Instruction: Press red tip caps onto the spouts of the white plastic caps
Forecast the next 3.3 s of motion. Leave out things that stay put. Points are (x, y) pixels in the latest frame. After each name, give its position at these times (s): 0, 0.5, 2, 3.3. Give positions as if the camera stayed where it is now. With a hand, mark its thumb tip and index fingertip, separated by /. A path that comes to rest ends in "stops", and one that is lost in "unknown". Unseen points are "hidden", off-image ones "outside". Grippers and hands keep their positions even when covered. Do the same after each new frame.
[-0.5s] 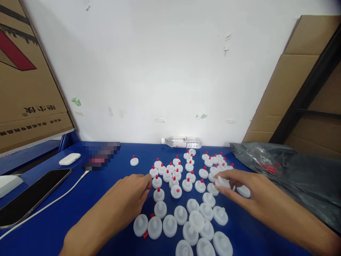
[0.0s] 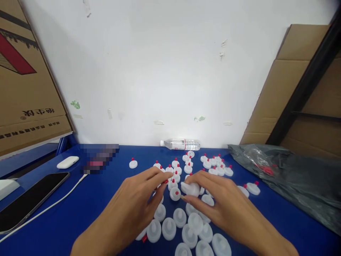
white plastic spout cap: (191, 188) (189, 190) (179, 195) (190, 189)
left hand: (162, 184)/(173, 182) (174, 185)/(180, 186) (168, 191)/(166, 215) (176, 193)/(174, 214)
right hand: (186, 196)/(185, 187) (183, 200)/(184, 187) (178, 204)/(177, 198) (190, 196)/(185, 186)

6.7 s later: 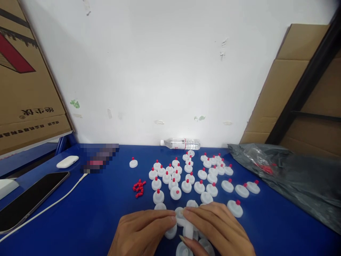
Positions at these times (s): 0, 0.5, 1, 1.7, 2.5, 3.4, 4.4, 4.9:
white plastic spout cap: (187, 230) (190, 234) (189, 237) (221, 200) (220, 199) (231, 196) (232, 195) (226, 194)
white plastic spout cap: hidden hidden (217, 211) (217, 211) (216, 207) (218, 204) stops
small red tip cap: hidden (175, 226) (176, 230) (223, 198) (219, 197) (232, 193) (236, 191) hidden
left hand: (171, 228)/(176, 223) (172, 227)/(179, 219) (170, 222)/(178, 229) (161, 216)/(170, 217) (169, 222)/(176, 225) stops
right hand: (188, 232)/(185, 216) (189, 241)/(188, 221) (189, 239)/(186, 224) (224, 204)/(224, 200) (217, 201)/(216, 197) (229, 196)/(228, 192) (232, 195)/(225, 185) (230, 196)/(225, 187)

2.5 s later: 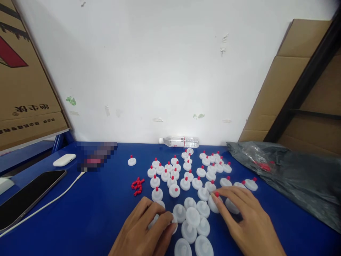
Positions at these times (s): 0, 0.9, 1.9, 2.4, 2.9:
white plastic spout cap: (218, 196) (229, 193) (230, 193) (224, 192) hidden
small red tip cap: (217, 194) (230, 190) (234, 188) hidden hidden
right hand: (215, 198)/(214, 194) (227, 193)/(226, 189) (230, 193)/(223, 183) (229, 193)/(224, 185) (219, 198)/(216, 194)

